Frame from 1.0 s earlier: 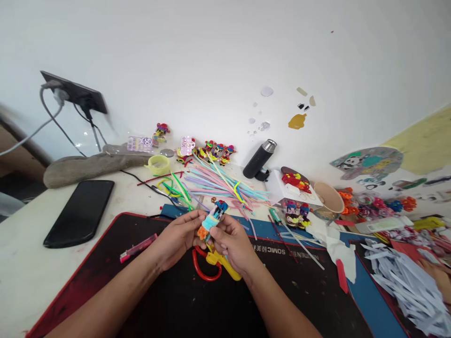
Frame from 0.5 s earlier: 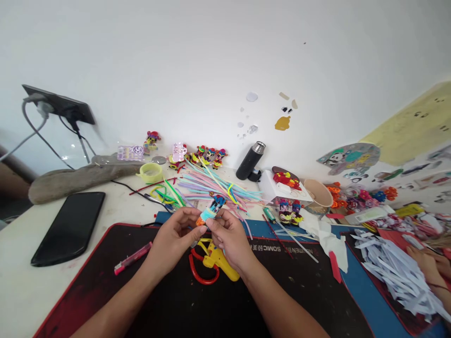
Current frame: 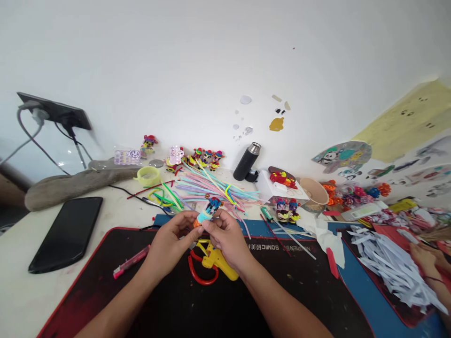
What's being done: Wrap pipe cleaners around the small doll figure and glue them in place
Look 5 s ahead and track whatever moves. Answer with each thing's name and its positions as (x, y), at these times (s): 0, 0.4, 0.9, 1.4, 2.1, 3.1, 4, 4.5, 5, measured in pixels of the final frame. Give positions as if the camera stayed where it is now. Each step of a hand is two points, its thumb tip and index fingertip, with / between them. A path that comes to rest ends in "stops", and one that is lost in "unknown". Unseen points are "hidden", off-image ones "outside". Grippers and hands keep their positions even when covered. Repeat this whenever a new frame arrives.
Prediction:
small doll wrapped in light blue pipe cleaner: (206, 214) (201, 212) (196, 211) (196, 213) (198, 219) (203, 217) (201, 213) stops
left hand: (204, 227)/(201, 217) (202, 222)/(198, 218) (197, 219)/(193, 216) (196, 219)/(190, 222) (197, 223)/(196, 234) (200, 217)/(202, 236) (202, 222)/(196, 216) (198, 218)/(192, 213) (196, 219)/(192, 213)
right hand: (203, 221)/(210, 222) (201, 224)/(204, 223) (200, 223)/(206, 231) (199, 223)/(205, 229) (198, 226)/(206, 229) (200, 225)/(207, 223) (203, 223)/(205, 226) (202, 224)/(206, 231) (201, 222)/(205, 231)

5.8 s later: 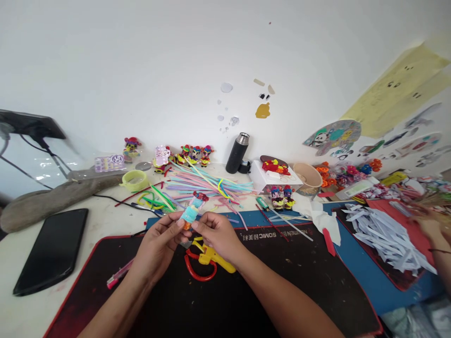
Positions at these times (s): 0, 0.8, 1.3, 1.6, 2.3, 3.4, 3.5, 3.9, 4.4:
small doll wrapped in light blue pipe cleaner: (191, 213) (191, 213) (194, 214) (195, 214) (194, 218) (202, 205) (203, 206) (205, 210) (206, 212)
left hand: (188, 221)/(185, 215) (188, 221)/(187, 216) (189, 223)/(192, 218) (192, 221)/(197, 218) (198, 229)/(198, 229) (205, 208)/(201, 211) (204, 209)/(200, 212) (206, 214)/(202, 218) (208, 216)/(209, 216)
right hand: (191, 221)/(201, 230) (192, 221)/(203, 229) (193, 222)/(192, 222) (194, 221)/(196, 221) (194, 234)/(197, 234) (215, 210)/(212, 214) (215, 210)/(212, 215) (217, 216)/(214, 221) (216, 217)/(213, 222)

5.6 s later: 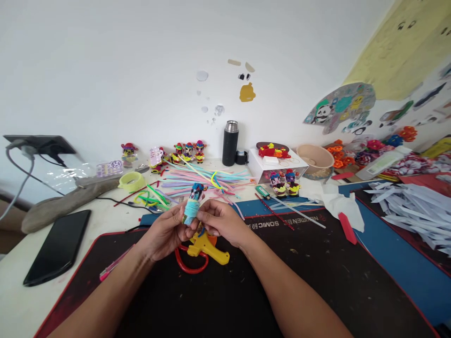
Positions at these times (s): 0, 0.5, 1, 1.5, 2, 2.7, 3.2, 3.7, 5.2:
left hand: (189, 211)/(192, 214) (188, 216)/(192, 217) (187, 202)/(195, 201) (200, 214)/(197, 206) (194, 205)/(192, 204) (193, 206)/(192, 205) (192, 207)/(191, 209) (193, 205)/(191, 206) (192, 206)/(206, 203)
right hand: (194, 216)/(201, 215) (194, 219)/(190, 216) (193, 214)/(197, 209) (194, 214)/(199, 211) (197, 212)/(200, 217) (198, 211)/(201, 216) (197, 210)/(200, 215) (199, 209)/(201, 214) (192, 214)/(189, 220)

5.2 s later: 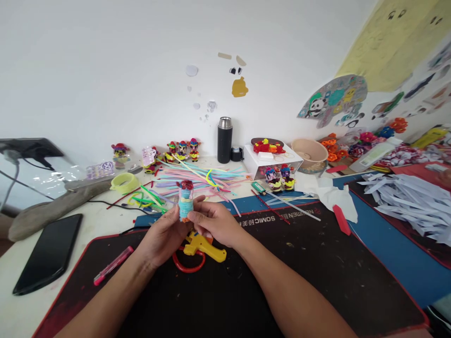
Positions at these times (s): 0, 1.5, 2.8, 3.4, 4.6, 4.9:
left hand: (185, 205)/(201, 201) (181, 204)/(182, 204) (181, 208)/(182, 208) (181, 211)/(184, 211) (186, 205)/(186, 199) (188, 207)/(188, 200)
right hand: (185, 213)/(183, 220) (188, 211)/(194, 217) (192, 209)/(196, 215) (188, 210)/(193, 216) (193, 207)/(196, 214) (195, 205)/(196, 212)

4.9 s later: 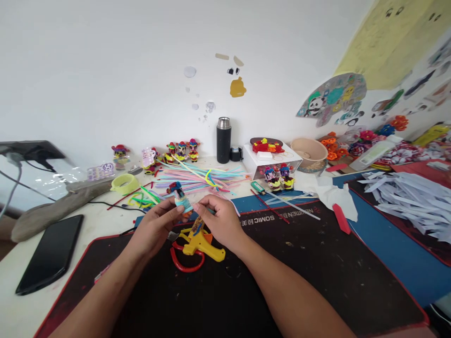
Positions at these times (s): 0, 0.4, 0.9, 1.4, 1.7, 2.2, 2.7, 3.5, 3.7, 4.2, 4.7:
left hand: (187, 207)/(187, 200) (184, 208)/(187, 201) (182, 210)/(187, 203) (176, 212)/(189, 205) (179, 212)/(193, 206) (191, 211)/(192, 202) (189, 213)/(189, 206) (180, 210)/(183, 210) (181, 211)/(185, 209) (179, 214)/(188, 210) (183, 214)/(196, 204)
right hand: (194, 205)/(195, 212) (196, 204)/(198, 210) (191, 206)/(194, 213) (185, 211)/(190, 216) (189, 211)/(189, 223) (191, 206)/(188, 211) (189, 209)/(187, 212) (192, 207)/(194, 214) (191, 208)/(193, 214) (188, 209)/(195, 220) (189, 210)/(191, 221)

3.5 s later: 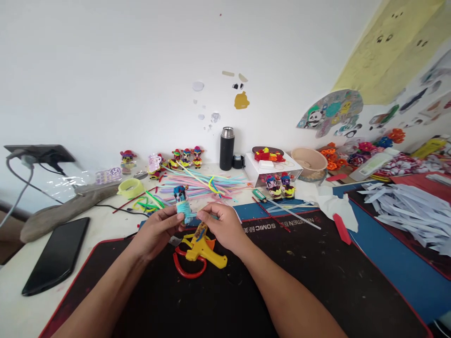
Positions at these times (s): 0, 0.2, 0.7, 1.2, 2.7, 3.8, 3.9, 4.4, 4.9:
left hand: (186, 215)/(187, 216) (186, 216)/(190, 215) (185, 220)/(192, 215) (189, 219)/(200, 210) (190, 214)/(188, 215) (190, 220)/(188, 216) (188, 218)/(189, 217) (183, 217)/(192, 215) (188, 211)/(197, 212)

